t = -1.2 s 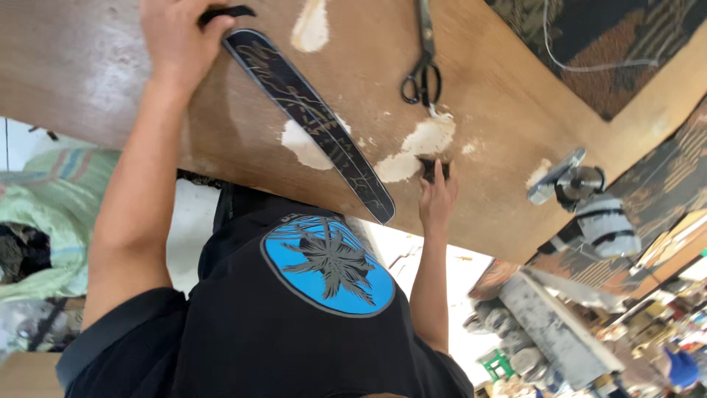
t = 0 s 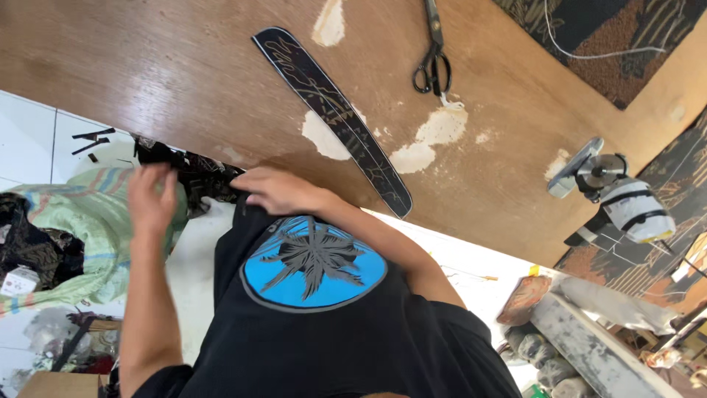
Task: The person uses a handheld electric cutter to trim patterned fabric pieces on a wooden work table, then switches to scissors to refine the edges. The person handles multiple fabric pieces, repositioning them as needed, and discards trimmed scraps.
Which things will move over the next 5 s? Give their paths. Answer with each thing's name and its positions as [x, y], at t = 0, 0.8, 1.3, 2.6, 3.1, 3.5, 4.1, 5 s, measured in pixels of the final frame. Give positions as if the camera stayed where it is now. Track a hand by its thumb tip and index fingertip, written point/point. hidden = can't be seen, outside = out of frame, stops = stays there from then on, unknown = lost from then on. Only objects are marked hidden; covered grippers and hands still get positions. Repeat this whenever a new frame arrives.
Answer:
long narrow patterned fabric strip: [335, 116] [344, 121] [331, 116] [325, 103] outside outside outside hidden
black tailor scissors: [435, 50] [435, 50] [435, 50] [435, 50] [435, 50] [435, 50] [468, 100] [332, 80]
left hand: [174, 178]/[168, 173] [244, 173]/[244, 168] [314, 74]/[319, 81] [289, 158]/[296, 152] [21, 128]/[40, 129] outside [167, 81]/[168, 67] [284, 34]/outside
right hand: [256, 195]/[240, 174] [407, 204]/[415, 204] [352, 132]/[368, 110] [369, 73]/[363, 59] outside outside [447, 122]/[480, 119] [432, 268]/[454, 271]

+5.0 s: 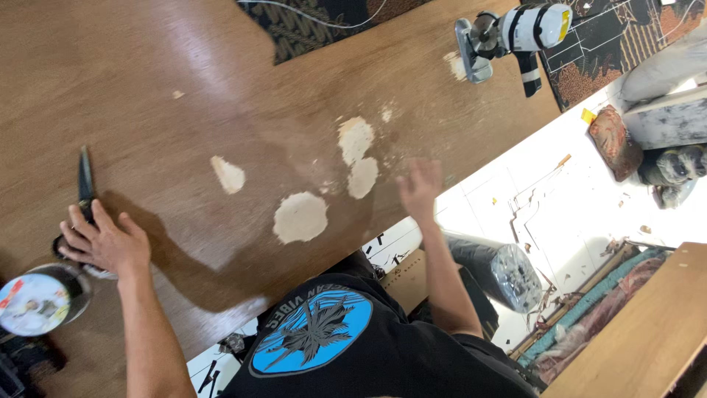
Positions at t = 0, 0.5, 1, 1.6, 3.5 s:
black tailor scissors: [85, 207] outside outside outside hidden
handheld electric fabric cutter: [510, 35] [460, 25] [446, 20] outside [463, 85]
wide chalk-marked patterned fabric panel: [323, 19] outside outside [230, 105] hidden
left hand: [129, 218]/[104, 206] [240, 94]/[233, 79] [218, 74]/[226, 68] [280, 251]/[269, 242] unknown
right hand: [398, 178]/[412, 159] [457, 86]/[477, 74] [434, 66]/[439, 69] [418, 19]/[431, 10] [405, 163]/[420, 146]

